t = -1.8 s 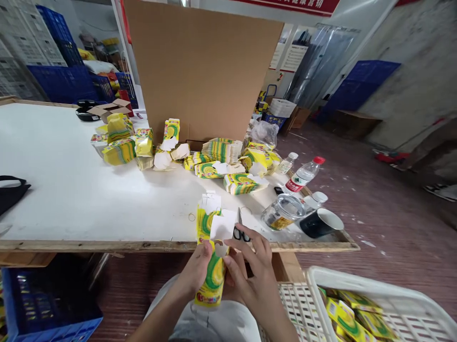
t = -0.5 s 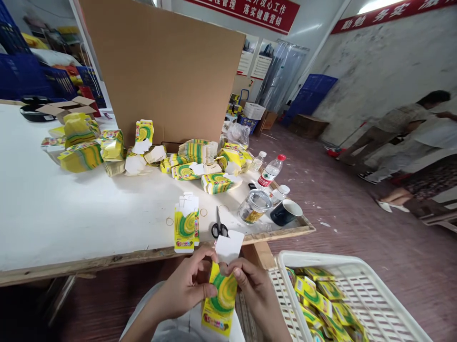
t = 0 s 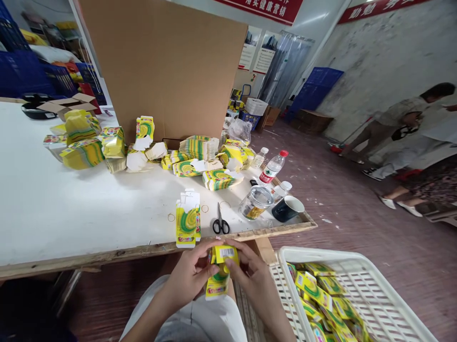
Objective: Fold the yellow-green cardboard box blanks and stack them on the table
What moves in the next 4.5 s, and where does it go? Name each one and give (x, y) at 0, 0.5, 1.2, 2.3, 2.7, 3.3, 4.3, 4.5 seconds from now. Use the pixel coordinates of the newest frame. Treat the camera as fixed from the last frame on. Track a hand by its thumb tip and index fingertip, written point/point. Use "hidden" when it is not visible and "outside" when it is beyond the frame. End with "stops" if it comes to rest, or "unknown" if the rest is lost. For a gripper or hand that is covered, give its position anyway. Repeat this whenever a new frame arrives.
yellow-green cardboard box blank: (188, 222) (188, 222) (188, 222) (203, 244) (213, 248) (216, 270) (216, 270) (270, 262)
left hand: (220, 266)/(223, 240) (220, 262)/(223, 235) (193, 246)/(197, 218) (203, 241)/(211, 230) (209, 244)/(202, 220) (214, 267)/(212, 231) (220, 262)/(218, 239) (208, 255)/(210, 228)

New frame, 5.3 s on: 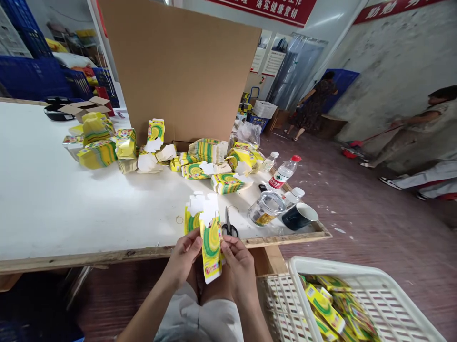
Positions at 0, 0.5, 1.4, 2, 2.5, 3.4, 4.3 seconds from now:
yellow-green cardboard box blank: (211, 242) (213, 251) (217, 257) (220, 267) (221, 270) hidden hidden
yellow-green cardboard box blank: (192, 219) (192, 219) (192, 219) (192, 219) (192, 219) (202, 226) (214, 250)
left hand: (203, 237)/(210, 226) (208, 243)/(218, 233) (213, 254)/(211, 232) (219, 261)/(222, 239) (220, 262)/(222, 237) (211, 251)/(210, 227) (209, 241)/(216, 236)
right hand: (223, 241)/(222, 237) (219, 250)/(219, 244) (228, 253)/(229, 235) (235, 251)/(231, 241) (227, 255)/(229, 240) (216, 234)/(220, 229) (218, 256)/(217, 257)

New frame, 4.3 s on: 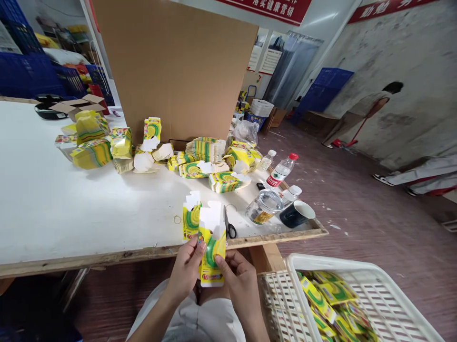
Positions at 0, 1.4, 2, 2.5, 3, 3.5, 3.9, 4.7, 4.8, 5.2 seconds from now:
yellow-green cardboard box blank: (212, 250) (217, 269) (218, 269) hidden hidden hidden hidden hidden hidden hidden
yellow-green cardboard box blank: (191, 218) (191, 218) (191, 218) (196, 219) (204, 225) (200, 243) (202, 241) (211, 261) (211, 257) (210, 261)
left hand: (207, 240)/(215, 235) (216, 260)/(218, 235) (218, 259)/(218, 241) (202, 245)/(202, 224) (194, 232)/(192, 215) (195, 248)/(210, 236) (202, 236)/(207, 234) (210, 253)/(211, 230) stops
right hand: (216, 255)/(216, 256) (223, 254)/(224, 238) (227, 249)/(227, 241) (315, 257)/(328, 257) (218, 230)/(219, 226) (214, 247)/(214, 245) (211, 250)/(209, 252) (232, 239)/(227, 231) (227, 241)/(221, 235) (218, 250)/(218, 233)

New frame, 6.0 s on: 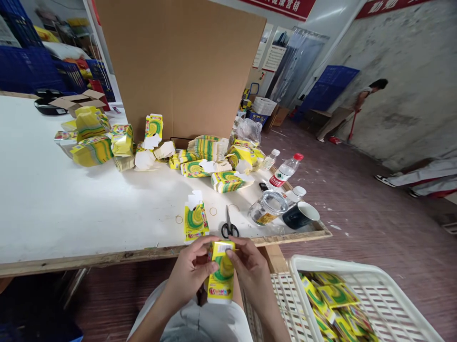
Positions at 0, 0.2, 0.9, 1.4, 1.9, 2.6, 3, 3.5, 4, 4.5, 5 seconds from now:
yellow-green cardboard box blank: (222, 272) (322, 274) hidden hidden hidden hidden hidden hidden hidden hidden hidden
yellow-green cardboard box blank: (196, 218) (196, 218) (208, 234) (206, 243) (216, 257) (218, 266) (216, 265) (304, 269) hidden hidden hidden
yellow-green cardboard box blank: hidden hidden hidden (192, 220) (192, 220) (192, 220) (192, 220) (192, 220) (206, 224) (204, 249) (211, 248)
left hand: (221, 260)/(221, 238) (209, 245)/(209, 224) (197, 232)/(200, 218) (204, 236)/(210, 230) (213, 257)/(211, 233) (218, 260)/(220, 235) (217, 260)/(219, 234) (208, 245)/(209, 224) (200, 239)/(198, 221) (200, 242)/(211, 235) (206, 246)/(198, 221)
right hand: (232, 250)/(230, 240) (296, 259)/(306, 253) (226, 237)/(225, 233) (213, 251)/(213, 247) (225, 250)/(226, 233) (226, 251)/(225, 236) (225, 252)/(224, 236) (296, 258)/(301, 251) (219, 224)/(220, 222) (216, 248)/(213, 245) (219, 250)/(224, 234)

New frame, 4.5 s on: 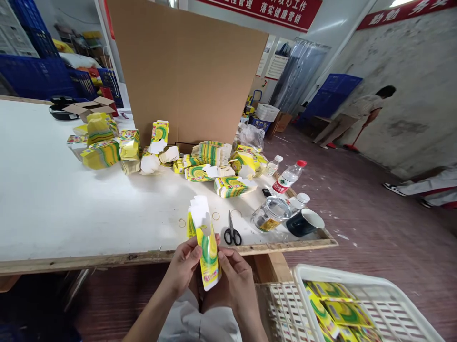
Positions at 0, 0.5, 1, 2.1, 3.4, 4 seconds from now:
yellow-green cardboard box blank: (208, 251) (214, 250) (219, 277) (216, 270) hidden hidden
yellow-green cardboard box blank: (191, 223) (191, 223) (191, 223) (191, 223) (211, 230) (210, 254)
left hand: (202, 246)/(213, 239) (209, 249)/(201, 225) (216, 267)/(215, 238) (216, 261)/(218, 238) (201, 243)/(199, 224) (207, 242)/(214, 232)
right hand: (218, 252)/(215, 249) (222, 254)/(226, 239) (236, 248)/(234, 240) (220, 257)/(221, 239) (221, 231)/(222, 227) (219, 253)/(216, 250)

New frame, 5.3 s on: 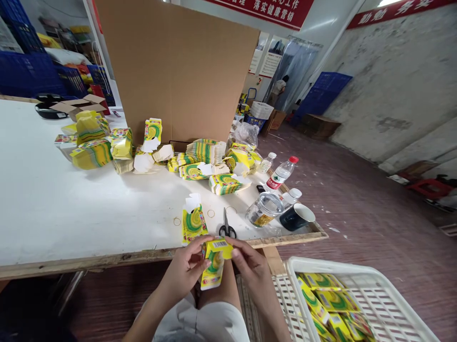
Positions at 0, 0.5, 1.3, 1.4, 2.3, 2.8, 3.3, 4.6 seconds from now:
yellow-green cardboard box blank: (215, 263) (215, 270) (366, 326) hidden hidden hidden hidden hidden
yellow-green cardboard box blank: (193, 221) (193, 221) (196, 222) (196, 224) (204, 247) (214, 263) (217, 276) (245, 266)
left hand: (213, 259)/(216, 236) (215, 262)/(217, 236) (202, 244)/(208, 227) (204, 247)/(210, 230) (204, 240)/(210, 237) (210, 257)/(210, 235) (215, 265)/(217, 239) (219, 256)/(220, 239)
right hand: (229, 249)/(223, 239) (222, 257)/(221, 239) (257, 249)/(260, 243) (229, 239)/(231, 233) (214, 253)/(213, 252) (223, 256)/(223, 238) (235, 252)/(226, 245) (261, 254)/(256, 252)

